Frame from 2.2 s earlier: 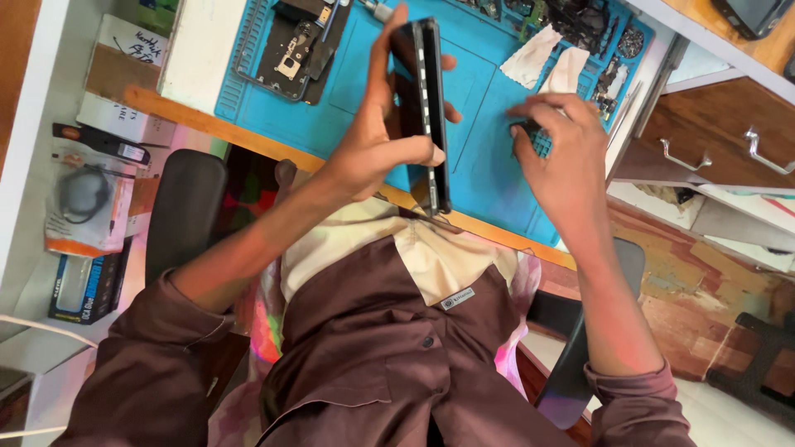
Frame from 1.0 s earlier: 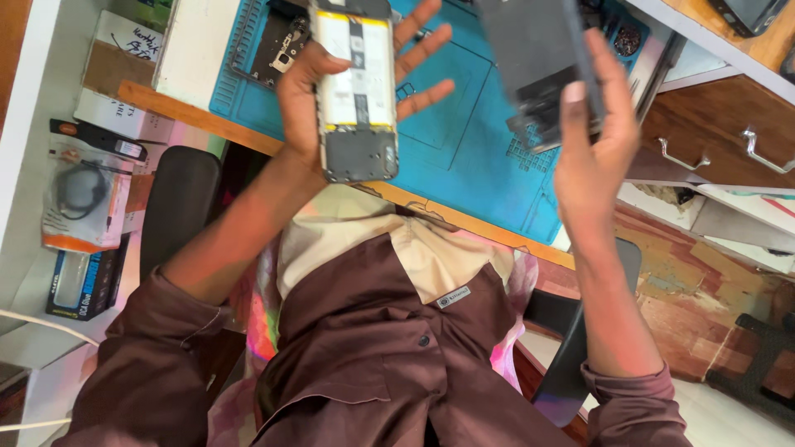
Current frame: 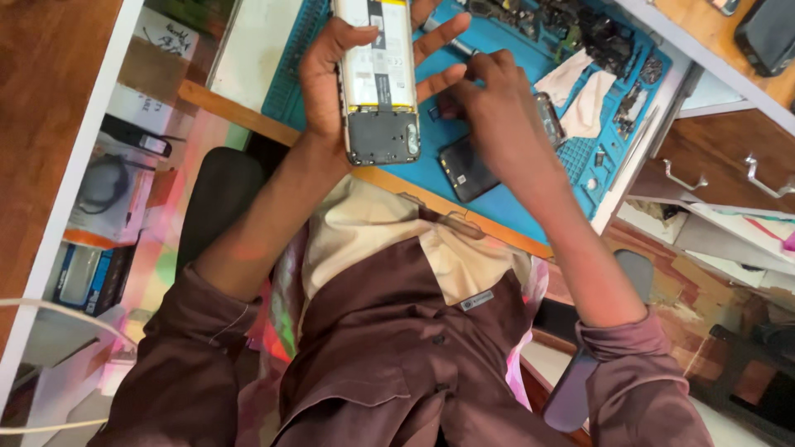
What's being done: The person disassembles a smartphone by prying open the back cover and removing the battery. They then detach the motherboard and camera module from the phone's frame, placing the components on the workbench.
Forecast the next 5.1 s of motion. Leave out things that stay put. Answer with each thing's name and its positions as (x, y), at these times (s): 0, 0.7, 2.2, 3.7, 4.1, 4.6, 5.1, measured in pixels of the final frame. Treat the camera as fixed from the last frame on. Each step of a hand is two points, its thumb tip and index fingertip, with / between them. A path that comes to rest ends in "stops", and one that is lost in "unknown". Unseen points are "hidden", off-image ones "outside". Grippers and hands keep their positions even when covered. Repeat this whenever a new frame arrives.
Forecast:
smartphone body with battery: (379, 72) (386, 72) (375, 74) (396, 75) (486, 139) (566, 138) (516, 145)
dark phone back cover: (478, 159) (478, 159) (478, 159) (478, 159) (478, 159) (483, 97) (448, 103)
small SIM tray: (439, 113) (572, 131) (519, 135) (436, 1) stops
silver precision screwdriver: (452, 42) (452, 42) (452, 42) (582, 40) (596, 95) (693, 89) (476, 76)
black motherboard cover plate: (383, 137) (386, 136) (379, 132) (403, 146) (482, 205) (596, 191) (559, 137)
small black speaker module: hidden hidden hidden outside (508, 66) (548, 92) (496, 187)
left hand: (361, 33)/outside (385, 26)/outside (371, 26)/(401, 4) (382, 17)/(444, 0) (488, 88)/(521, 65) (479, 155)/(479, 100) (449, 106)/(441, 77)
right hand: (462, 113)/(449, 101) (555, 123)/(556, 113) (524, 142)/(533, 147) (597, 77)/(579, 84) (517, 173)/(562, 145) (611, 132)/(654, 124) (491, 93)/(523, 60)

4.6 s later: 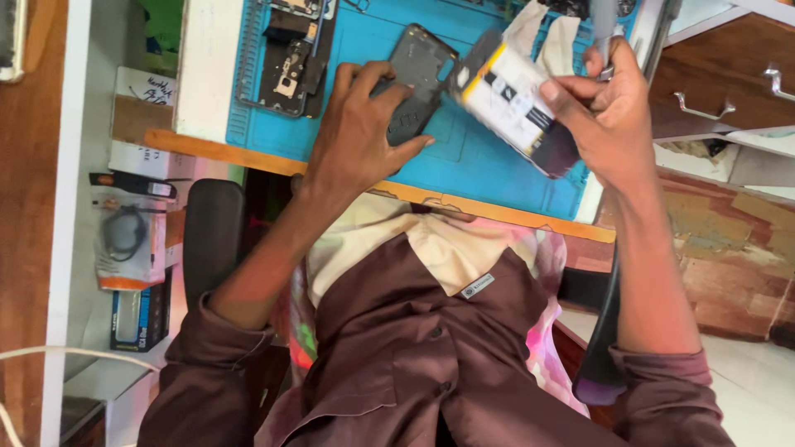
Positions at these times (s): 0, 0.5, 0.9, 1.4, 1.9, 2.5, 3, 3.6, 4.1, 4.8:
smartphone body with battery: (515, 106) (471, 123) (464, 113) (464, 113) (464, 113) (460, 120) (463, 117) stops
dark phone back cover: (412, 84) (390, 100) stops
silver precision screwdriver: (604, 25) (404, 66) (433, 28) (532, 76) (565, 52) (541, 51) (525, 65) (558, 49) (571, 42) (569, 48)
black motherboard cover plate: (555, 151) (507, 106) (471, 71) (471, 71) (471, 71) (471, 71) (471, 71) (471, 71) (483, 75) (416, 78)
small black speaker module: (473, 65) (448, 170) stops
left hand: (425, 142)/(408, 89) (382, 101)/(367, 75) (369, 104)/(362, 80) (381, 78)/(374, 70) (367, 81)/(365, 61) (365, 82)/(373, 70) (373, 82)/(381, 67) (474, 100)/(476, 60) (487, 97)/(500, 42) (429, 74)/(417, 53)
right hand: (543, 89)/(587, 70) (425, 78)/(446, 39) (440, 38)/(458, 23) (540, 59)/(554, 55) (549, 60)/(594, 13) (480, 97)/(496, 54) (514, 91)/(500, 56) (513, 84)/(523, 41) (518, 83)/(540, 29) (537, 77)/(536, 28)

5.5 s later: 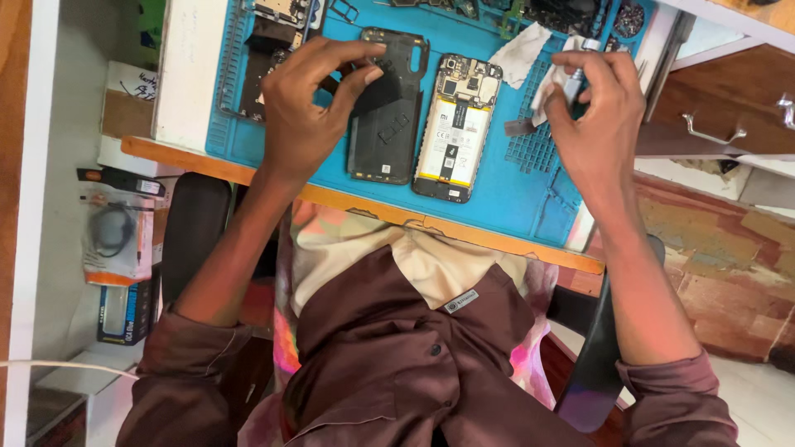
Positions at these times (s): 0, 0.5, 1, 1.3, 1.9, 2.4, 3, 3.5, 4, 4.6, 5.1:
dark phone back cover: (386, 108) (386, 108) (386, 108) (386, 108) (386, 108) (388, 100) (400, 99) stops
silver precision screwdriver: (563, 77) (569, 81) (588, 83) stops
black motherboard cover plate: (370, 89) (385, 80) (381, 64) (398, 47) (404, 40) (391, 42) stops
small black speaker module: (442, 190) (442, 190) (442, 190) (442, 190) (442, 190) (442, 190) (442, 190) (442, 190) (442, 190) (460, 193) hidden
left hand: (376, 70)/(376, 49) (366, 68)/(394, 48) (364, 47)/(375, 37) (418, 51)/outside (427, 48)/(417, 9) (399, 77)/(399, 19) (396, 72)/(395, 13) (386, 66)/(396, 37) (451, 212)/(450, 191) (426, 187)/(446, 166) (436, 198)/(470, 173)
right hand: (555, 90)/(558, 60) (544, 94)/(559, 67) (538, 96)/(558, 73) (531, 102)/(558, 68) (525, 104)/(553, 69) (524, 103)/(552, 67) (524, 106)/(551, 67) (525, 106)/(553, 65) (526, 108)/(552, 65) (517, 106)/(549, 51) (519, 112)/(551, 61)

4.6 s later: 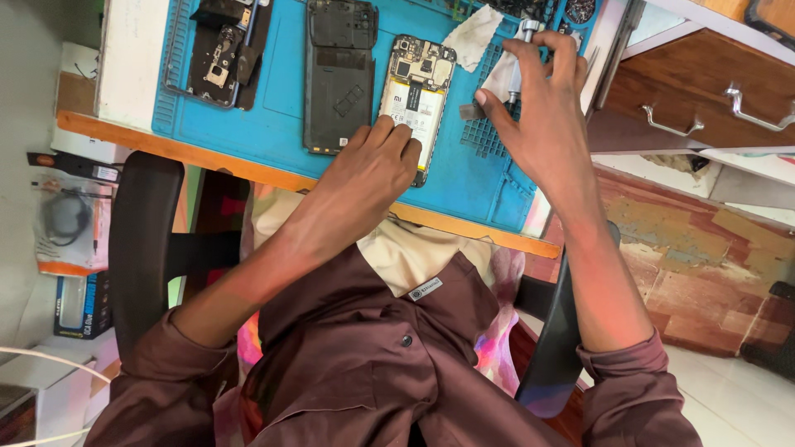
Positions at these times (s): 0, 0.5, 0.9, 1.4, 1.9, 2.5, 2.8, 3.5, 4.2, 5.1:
smartphone body with battery: (414, 107) (411, 104) (411, 104) (409, 104) (408, 104) (405, 107) (411, 115) (413, 117) (420, 108) (462, 82)
small black speaker module: (416, 179) hidden hidden hidden hidden hidden (382, 164) (296, 77) stops
phone motherboard: (422, 61) (420, 57) (419, 58) (422, 63) (422, 64) (420, 65) (423, 66) (429, 68) (437, 61) (470, 19)
left hand: (385, 174)/(404, 152) (394, 186)/(427, 159) (400, 184)/(426, 160) (394, 184)/(420, 166) (389, 189)/(432, 161) (378, 191)/(418, 165) (353, 167)/(395, 142) (381, 123)/(377, 98) (437, 178)/(400, 74) (443, 111)/(437, 43)
right hand: (473, 90)/(501, 33) (477, 97)/(506, 43) (478, 97)/(505, 44) (478, 96)/(504, 45) (422, 124)/(442, 54) (422, 126)/(441, 53) (425, 128)/(442, 56) (431, 129)/(457, 54) (443, 129)/(455, 43) (471, 113)/(442, 71)

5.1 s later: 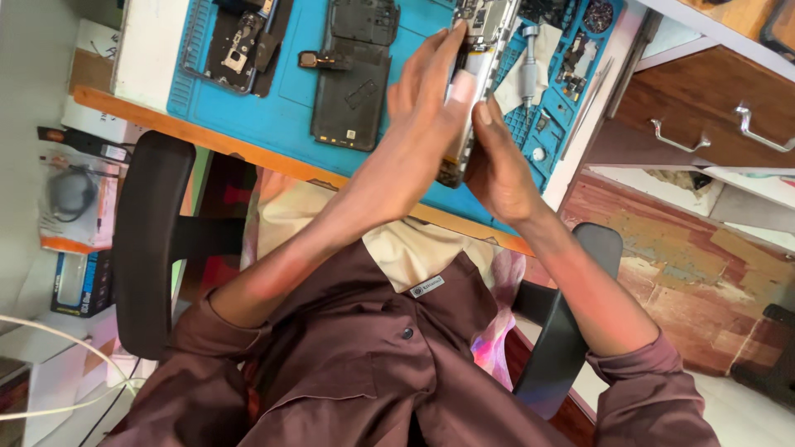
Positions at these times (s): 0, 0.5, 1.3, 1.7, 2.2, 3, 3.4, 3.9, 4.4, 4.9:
smartphone body with battery: (478, 81) (475, 96) (470, 113) (481, 110) (479, 111) (484, 98) (465, 110) (456, 114) (452, 127) (445, 126)
phone motherboard: (489, 21) (479, 26) (476, 52) (483, 55) (485, 47) (489, 39) (474, 55) (467, 63) (451, 81) (444, 81)
left hand: (460, 107)/(459, 40) (468, 88)/(471, 57) (445, 109)/(445, 91) (461, 182)/(470, 151) (425, 137)/(455, 83) (439, 124)/(431, 115) (422, 99)/(472, 34) (417, 100)/(451, 39) (425, 119)/(422, 58) (422, 107)/(416, 41)
right hand: (486, 112)/(457, 71) (525, 115)/(457, 108) (504, 151)/(460, 127) (531, 154)/(478, 133) (533, 137)/(466, 104) (534, 133)/(464, 129) (516, 138)/(440, 131) (498, 154)/(421, 137) (475, 160)/(425, 137) (465, 158)/(421, 137)

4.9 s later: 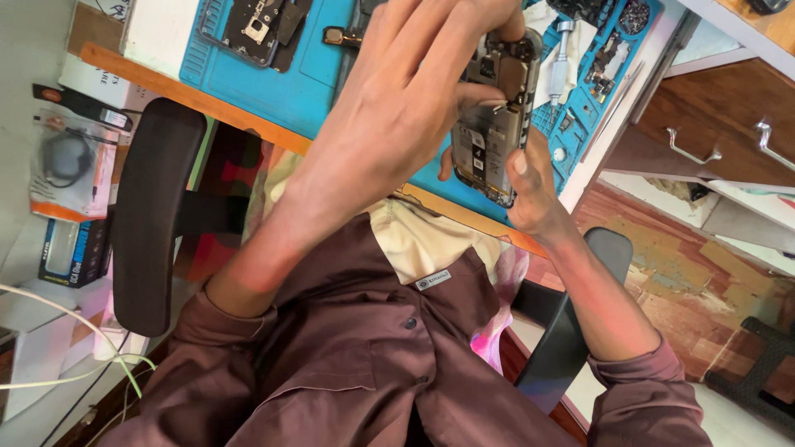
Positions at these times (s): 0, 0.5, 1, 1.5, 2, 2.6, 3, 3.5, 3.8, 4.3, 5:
smartphone body with battery: (494, 118) (518, 106) (543, 106) (548, 90) (540, 91) (547, 87) (557, 80) (561, 79) (567, 76) (530, 98) (528, 104)
phone motherboard: (507, 68) (485, 81) (473, 115) (491, 195) (513, 252) (514, 248) (523, 242) (527, 249) (535, 245) (465, 33) (418, 99)
left hand: (478, 94)/(498, 19) (463, 99)/(476, 90) (471, 127)/(437, 113) (524, 202)/(507, 251) (522, 304)/(461, 285) (531, 295)/(511, 299) (543, 306)/(512, 299) (539, 271)/(509, 296) (543, 283)/(530, 305) (450, 75)/outside (415, 67)/(442, 42)
right hand: (519, 153)/(459, 127) (534, 148)/(477, 113) (563, 168)/(529, 116) (583, 161)/(506, 89) (583, 149)/(483, 92) (593, 143)/(502, 82) (602, 137)/(507, 77) (624, 133)/(525, 66) (630, 137)/(529, 62) (601, 144)/(479, 102) (610, 143)/(483, 89)

